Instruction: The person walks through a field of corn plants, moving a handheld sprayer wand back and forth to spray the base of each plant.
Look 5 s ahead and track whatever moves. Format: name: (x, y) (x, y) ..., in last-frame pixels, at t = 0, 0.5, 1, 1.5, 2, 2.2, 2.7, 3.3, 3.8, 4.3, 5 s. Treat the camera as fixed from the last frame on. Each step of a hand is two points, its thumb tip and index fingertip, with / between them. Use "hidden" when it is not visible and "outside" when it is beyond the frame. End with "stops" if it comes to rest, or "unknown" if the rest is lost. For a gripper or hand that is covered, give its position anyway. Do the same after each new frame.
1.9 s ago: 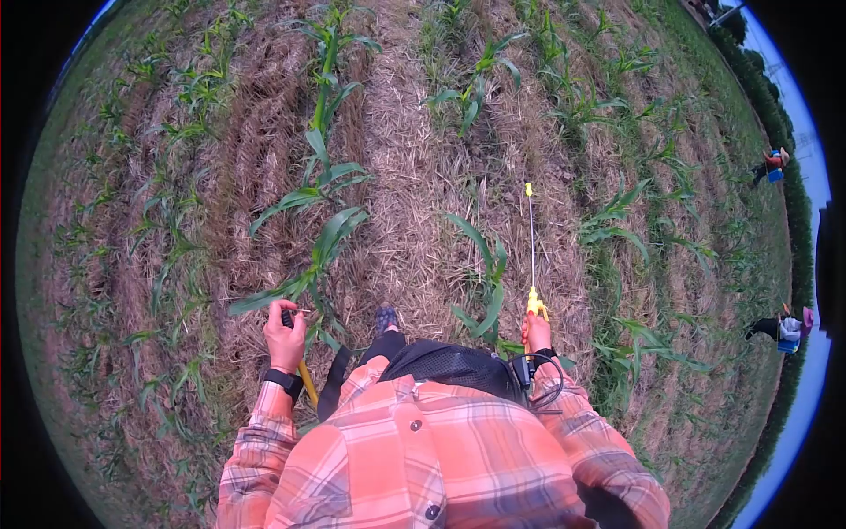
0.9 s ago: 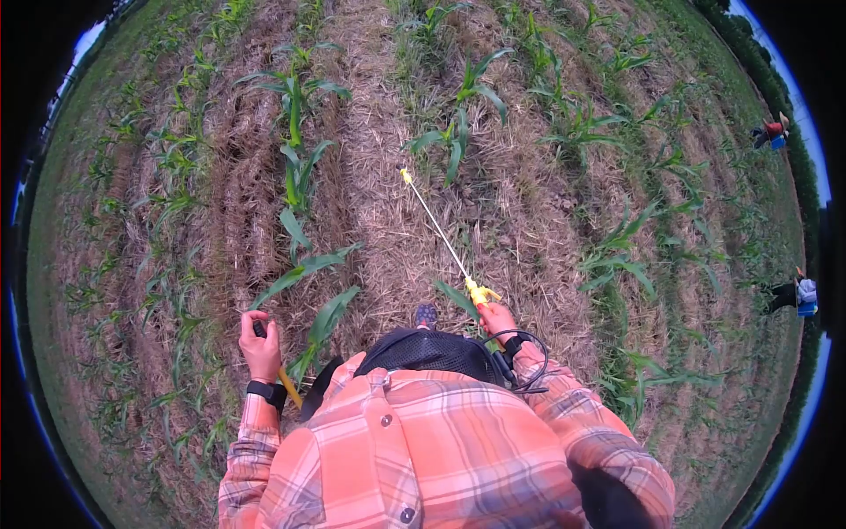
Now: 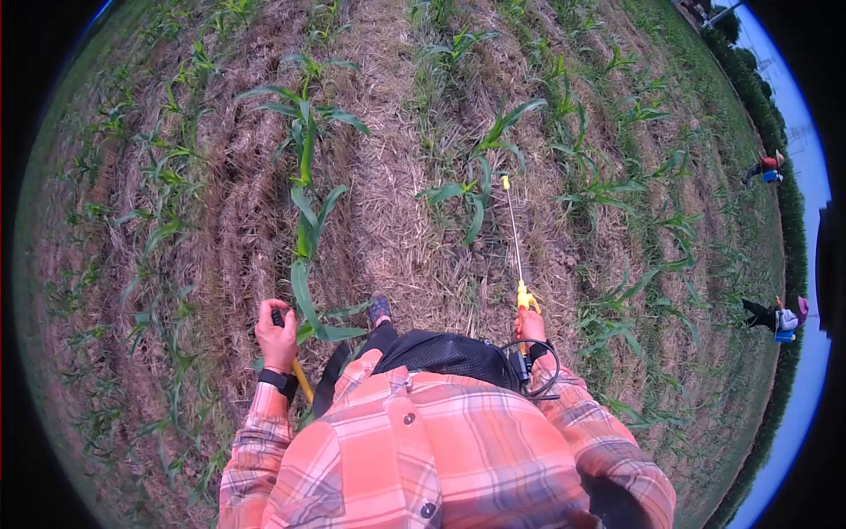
yellow sprayer wand: (517, 254) (372, 207) (420, 140) (517, 106) (453, 66) (399, 50) (355, 38) (467, 11) (473, 4) outside outside
yellow pump lever with black grip: (292, 360) (260, 302) (272, 201) (299, 128) (279, 77) (273, 69) (274, 47) outside outside outside outside
left hand: (290, 311)/(284, 308) (260, 258)/(255, 256) (277, 165)/(273, 161) (304, 102)/(300, 99) (286, 61)/(283, 59) (280, 53)/(277, 51) (279, 36)/(276, 34) outside outside outside outside
right hand: (522, 305)/(516, 315) (435, 263)/(440, 274) (456, 186)/(458, 196) (518, 140)/(513, 149) (464, 92)/(461, 101) (425, 76)/(428, 85) (396, 51)/(400, 61) (471, 27)/(468, 33) (473, 17)/(470, 22) outside outside

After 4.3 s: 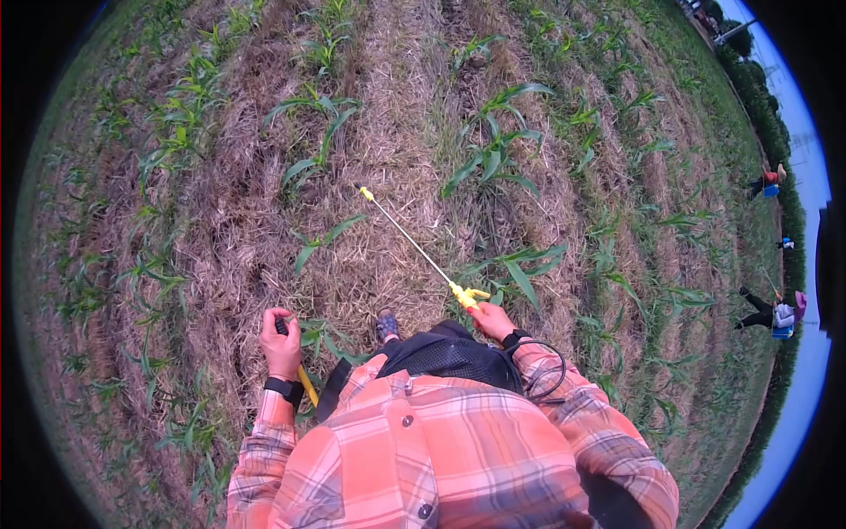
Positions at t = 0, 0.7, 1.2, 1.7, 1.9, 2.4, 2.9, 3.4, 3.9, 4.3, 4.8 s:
yellow sprayer wand: (426, 257) (466, 157) (543, 120) (470, 75) (414, 59) (394, 41) (490, 21) (478, 4) outside outside outside
yellow pump lever with black grip: (296, 364) (305, 252) (315, 202) (298, 120) (295, 101) (304, 51) (341, 10) outside outside outside outside
left hand: (294, 320)/(287, 317) (314, 191)/(309, 186) (324, 142)/(319, 138) (308, 75)/(304, 72) (305, 60)/(301, 57) (317, 18)/(314, 15) outside outside outside outside outside
right hand: (469, 309)/(474, 318) (498, 207)/(499, 219) (546, 159)/(540, 167) (486, 107)/(484, 115) (450, 89)/(454, 98) (436, 62)/(439, 70) (498, 40)/(495, 46) (482, 18)/(479, 23) outside outside outside

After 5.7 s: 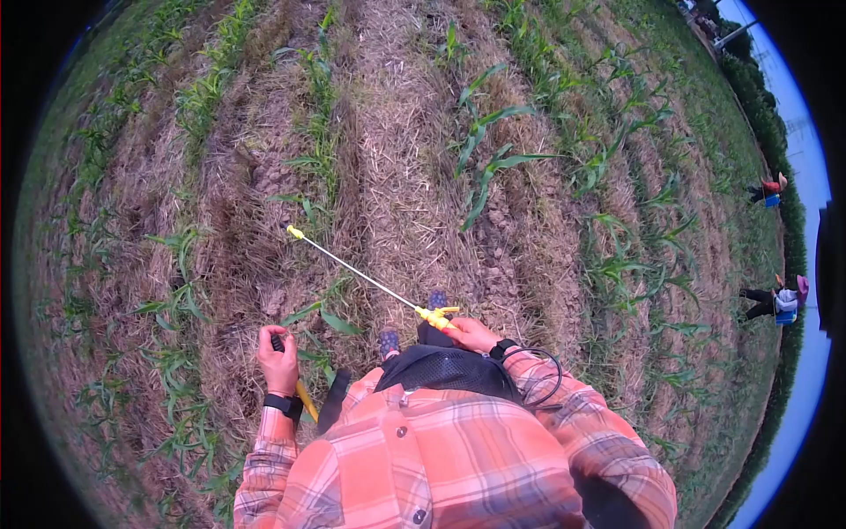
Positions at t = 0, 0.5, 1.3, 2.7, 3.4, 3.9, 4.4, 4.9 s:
yellow sprayer wand: (378, 284) (437, 185) (502, 117) (474, 49) (380, 22) outside outside outside
yellow pump lever with black grip: (293, 378) (289, 317) (287, 225) (303, 24) (303, 24) (303, 24) (303, 24) outside
left hand: (290, 337)/(284, 335) (305, 234)/(299, 231) (311, 121)/(305, 117) outside outside outside outside outside
right hand: (446, 329)/(451, 337) (476, 234)/(479, 244) (512, 155)/(508, 164) (495, 72)/(493, 78) (419, 28)/(422, 34) (451, 11)/(449, 17) (446, 3)/(445, 7) outside

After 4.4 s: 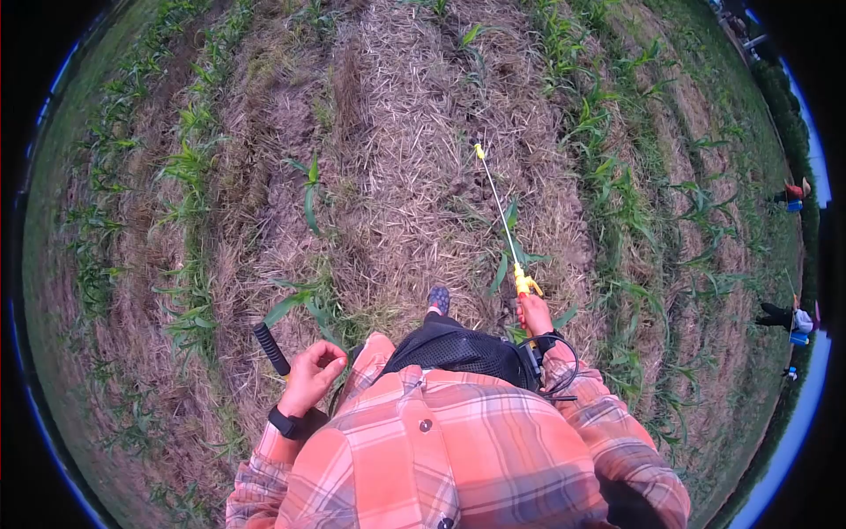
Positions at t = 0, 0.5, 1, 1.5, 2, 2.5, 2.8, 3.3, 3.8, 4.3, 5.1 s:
yellow sprayer wand: (509, 235) (419, 216) (501, 162) (457, 110) (415, 70) (520, 65) (496, 42) (379, 2) outside outside outside
yellow pump lever with black grip: (286, 373) (304, 299) (276, 194) (236, 140) (307, 72) (312, 21) (308, 5) (303, 12) outside outside outside
left hand: (343, 363)/(340, 360) (303, 250)/(300, 233) (285, 159)/(282, 146) (246, 109)/(240, 98) (316, 47)/(314, 40) (324, 1)/outside outside (310, 2)/outside outside outside outside
right hand: (522, 294)/(517, 302) (474, 268)/(478, 279) (512, 212)/(509, 222) (475, 155)/(475, 165) (456, 100)/(460, 114) (522, 94)/(518, 101) (501, 66)/(499, 74) (412, 10)/(417, 18) outside/(418, 4) outside outside

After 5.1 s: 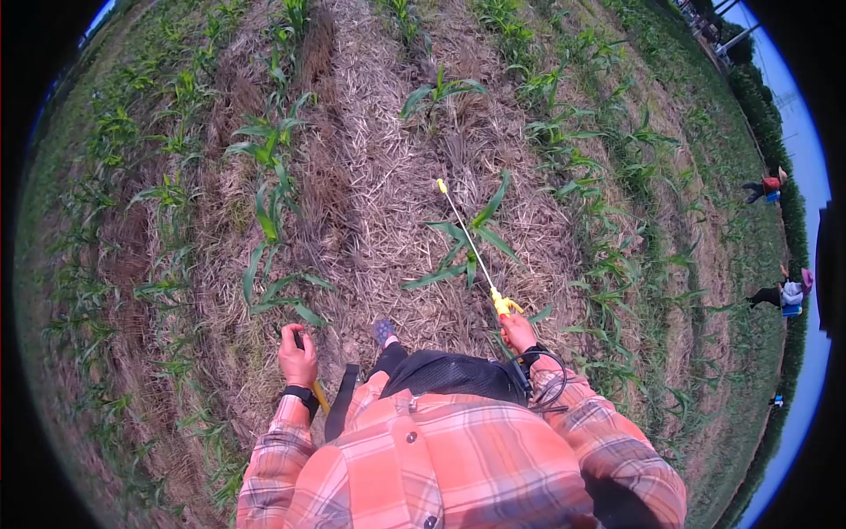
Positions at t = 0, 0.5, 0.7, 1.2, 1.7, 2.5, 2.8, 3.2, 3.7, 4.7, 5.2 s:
yellow sprayer wand: (480, 261) (365, 261) (398, 218) (534, 173) (490, 134) (360, 81) (421, 58) (492, 48) (406, 33) (404, 2) outside
yellow pump lever with black grip: (311, 376) (254, 337) (285, 268) (310, 179) (308, 140) (268, 77) (299, 55) (316, 3) (306, 20) outside outside
left hand: (304, 336)/(299, 330) (243, 293)/(238, 291) (277, 228)/(275, 225) (308, 145)/(307, 140) (311, 117)/(309, 113) (270, 65)/(269, 63) (301, 43)/(301, 40) outside (308, 14)/(307, 13) outside outside
right hand: (502, 316)/(502, 326) (431, 289)/(438, 294) (448, 254)/(453, 262) (535, 209)/(531, 217) (499, 168)/(495, 178) (400, 97)/(404, 107) (439, 81)/(440, 88) (492, 66)/(488, 72) (422, 45)/(425, 49) (417, 9)/(417, 12) outside/(446, 1)

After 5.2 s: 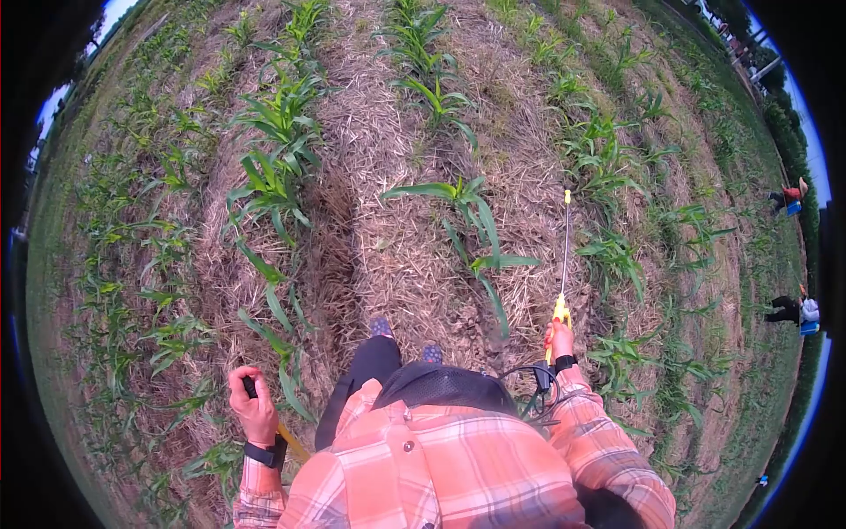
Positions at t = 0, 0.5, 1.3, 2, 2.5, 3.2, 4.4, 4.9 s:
yellow sprayer wand: (564, 268) (415, 215) (399, 129) (473, 86) (350, 63) (398, 19) (346, 1) outside
yellow pump lever with black grip: (275, 425) (260, 308) (265, 173) (276, 101) (255, 75) (293, 32) outside outside
left hand: (257, 375)/(254, 373) (257, 267)/(256, 264) (264, 144)/(264, 140) (280, 84)/(279, 81) (258, 66)/(257, 63) (294, 24)/(294, 22) outside outside
right hand: (556, 318)/(549, 324) (446, 263)/(451, 275) (431, 161)/(436, 171) (480, 115)/(476, 123) (383, 73)/(388, 79) (414, 32)/(415, 39) (369, 0)/(373, 5) outside

